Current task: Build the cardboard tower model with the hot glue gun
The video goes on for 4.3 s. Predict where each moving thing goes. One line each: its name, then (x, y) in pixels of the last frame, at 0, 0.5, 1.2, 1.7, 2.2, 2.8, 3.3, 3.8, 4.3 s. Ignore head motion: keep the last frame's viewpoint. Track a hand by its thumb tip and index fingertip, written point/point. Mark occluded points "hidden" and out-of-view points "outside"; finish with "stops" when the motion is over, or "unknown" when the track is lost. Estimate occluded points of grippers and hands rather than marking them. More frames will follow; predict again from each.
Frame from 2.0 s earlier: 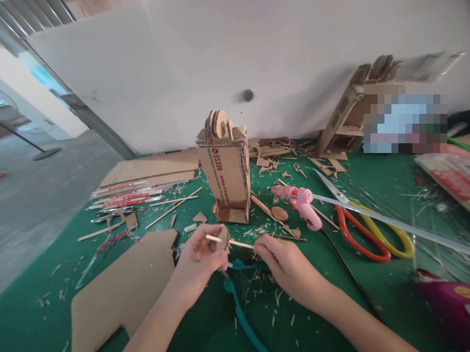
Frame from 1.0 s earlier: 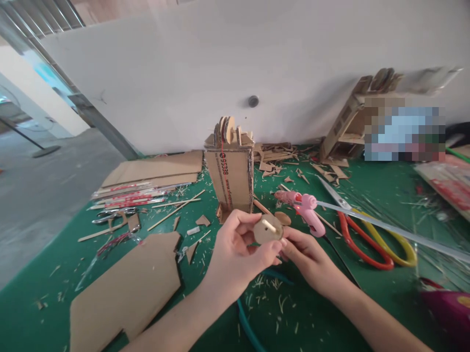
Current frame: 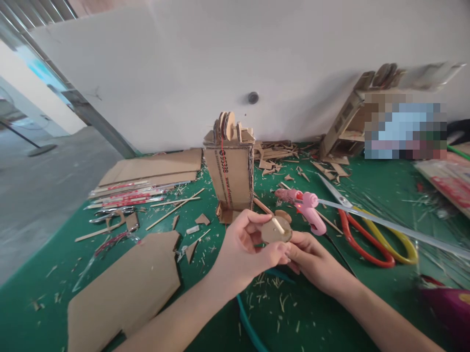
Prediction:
round cardboard disc on a wooden stick with a short peg: (276, 232) (277, 235) (267, 223) (272, 227) (230, 229) (239, 231) stops
pink hot glue gun: (305, 202) (305, 202) (305, 202) (305, 202) (305, 217) (305, 243) stops
left hand: (288, 248)/(269, 226) (288, 252)/(272, 227) (267, 232)/(265, 218) (269, 233)/(272, 231) (219, 231)/(226, 227) (224, 234)/(231, 231) stops
right hand: (279, 246)/(279, 262) (283, 249)/(283, 267) (277, 247)/(275, 249) (309, 219)/(334, 228) unknown

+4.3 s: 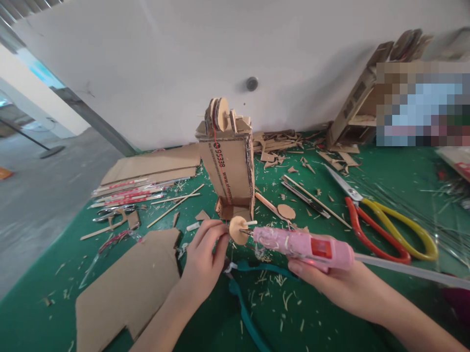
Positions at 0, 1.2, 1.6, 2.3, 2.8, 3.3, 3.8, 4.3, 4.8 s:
pink hot glue gun: (307, 247) (308, 252) (307, 253) (306, 251) (307, 253) (322, 241) (309, 196) (305, 199) (305, 199)
left hand: (222, 234)/(231, 232) (222, 235)/(230, 234) (222, 235)/(230, 234) (222, 235)/(230, 234) (220, 235)/(229, 234) (220, 235)/(225, 228) (218, 236)/(239, 233) (221, 224)/(238, 224) (221, 223)/(244, 223)
right hand: (289, 262)/(282, 252) (289, 264)/(279, 249) (290, 263)/(280, 248) (289, 263)/(280, 249) (289, 262)/(280, 252) (298, 248)/(288, 245) (295, 200)/(289, 186) unknown

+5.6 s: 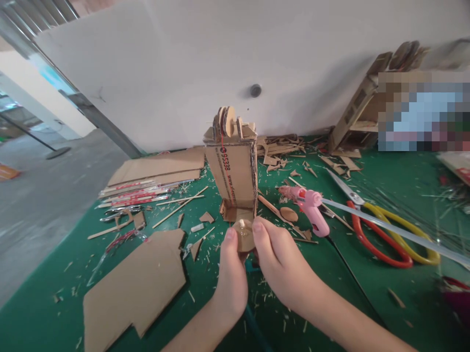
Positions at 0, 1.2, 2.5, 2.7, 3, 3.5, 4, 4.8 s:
round cardboard disc on a wooden stick with a short peg: (244, 235) (245, 234) (245, 235) (246, 238) (243, 238) (234, 226) (238, 230) (238, 229)
pink hot glue gun: (308, 201) (308, 201) (308, 201) (308, 201) (297, 198) (318, 238) (306, 246) (304, 251)
left hand: (234, 224)/(251, 225) (234, 221)/(251, 219) (233, 230)/(247, 229) (231, 232)/(245, 227) (228, 232)/(240, 233) (222, 222)/(229, 225) (223, 226)/(233, 229) (227, 228)/(234, 228)
right hand: (252, 222)/(255, 248) (253, 221)/(253, 246) (294, 243)/(328, 259) (306, 227)/(328, 230) (296, 210)/(306, 219) (300, 253)/(309, 266) (289, 261)/(293, 264) (289, 263)/(287, 255)

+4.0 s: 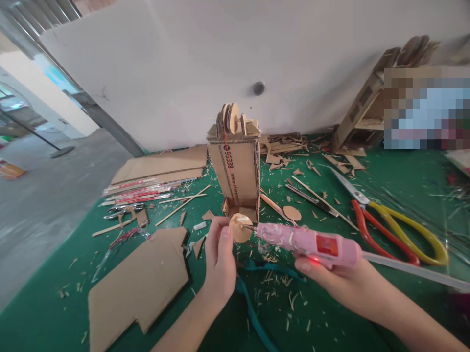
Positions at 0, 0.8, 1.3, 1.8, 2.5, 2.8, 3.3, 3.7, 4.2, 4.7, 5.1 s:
round cardboard disc on a wooden stick with a short peg: (241, 228) (241, 227) (242, 228) (241, 227) (243, 227) (243, 227) (221, 209) (233, 209) (237, 204) (244, 209) (245, 210)
pink hot glue gun: (311, 244) (310, 249) (312, 246) (312, 247) (315, 251) (315, 251) (333, 220) (334, 215) (332, 225) (327, 224) (323, 227)
left hand: (227, 224)/(236, 227) (230, 226)/(237, 226) (229, 227)/(237, 226) (229, 228)/(237, 226) (232, 227)/(239, 225) (233, 228)/(240, 226) (212, 211)/(221, 211) (231, 213)/(234, 214) (241, 219)/(234, 209) (248, 222)/(234, 202) (248, 223)/(235, 205)
right hand: (294, 260)/(297, 262) (293, 261)/(291, 254) (295, 262)/(297, 258) (295, 266)/(296, 255) (295, 268)/(297, 259) (294, 264)/(297, 259) (312, 227)/(304, 235) (316, 224)/(305, 222) (313, 230)/(300, 231) (307, 231)/(296, 234) (303, 234)/(295, 240)

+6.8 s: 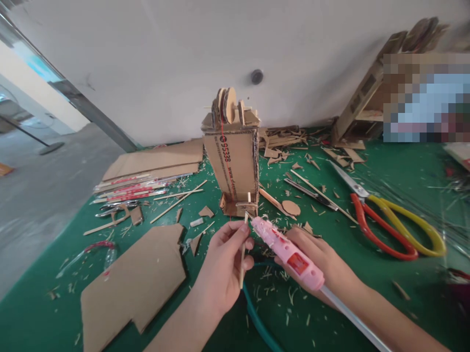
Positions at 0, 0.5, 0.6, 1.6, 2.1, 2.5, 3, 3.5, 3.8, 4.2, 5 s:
pink hot glue gun: (287, 253) (287, 254) (287, 253) (288, 254) (288, 254) (286, 247) (279, 233) (281, 238) stops
left hand: (251, 225)/(248, 230) (246, 223)/(246, 227) (246, 223)/(247, 226) (249, 224)/(247, 229) (246, 222)/(250, 228) (248, 222)/(252, 227) (251, 220)/(251, 220) (250, 222)/(248, 219) (249, 222)/(248, 218) (248, 221)/(249, 220) (247, 222)/(242, 227)
right hand: (282, 255)/(281, 253) (283, 254)/(282, 253) (283, 254)/(282, 253) (283, 254)/(284, 251) (284, 252)/(284, 252) (281, 252)/(284, 250) (272, 239)/(277, 237) (278, 244)/(279, 241) (278, 244)/(281, 243) stops

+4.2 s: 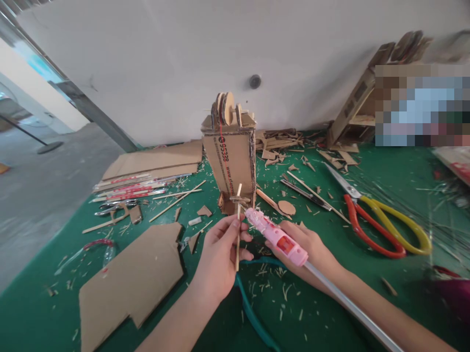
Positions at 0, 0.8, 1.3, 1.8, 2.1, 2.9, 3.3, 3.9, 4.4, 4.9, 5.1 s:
round cardboard disc on a wooden stick with a short peg: (239, 200) (238, 202) (238, 202) (238, 201) (237, 201) (237, 203) (238, 204) (255, 215) (253, 215) (254, 215) (258, 215)
pink hot glue gun: (277, 237) (275, 238) (276, 237) (274, 237) (275, 237) (292, 188) (291, 187) (290, 183) stops
left hand: (244, 219)/(245, 218) (243, 219)/(238, 225) (240, 218)/(239, 224) (239, 217)/(242, 222) (238, 217)/(243, 221) (236, 220)/(238, 224) (238, 221)/(239, 226) (248, 227)/(247, 229) (242, 227)/(245, 229) (243, 228)/(246, 229) (246, 230)/(249, 233)
right hand: (273, 241)/(275, 241) (276, 244)/(276, 242) (276, 243)/(277, 242) (277, 244)/(276, 242) (276, 244)/(276, 242) (289, 195)/(286, 192) (290, 201)/(298, 194) (271, 224)/(257, 196) (270, 219)/(258, 204) (265, 228)/(253, 194) (264, 229)/(252, 200)

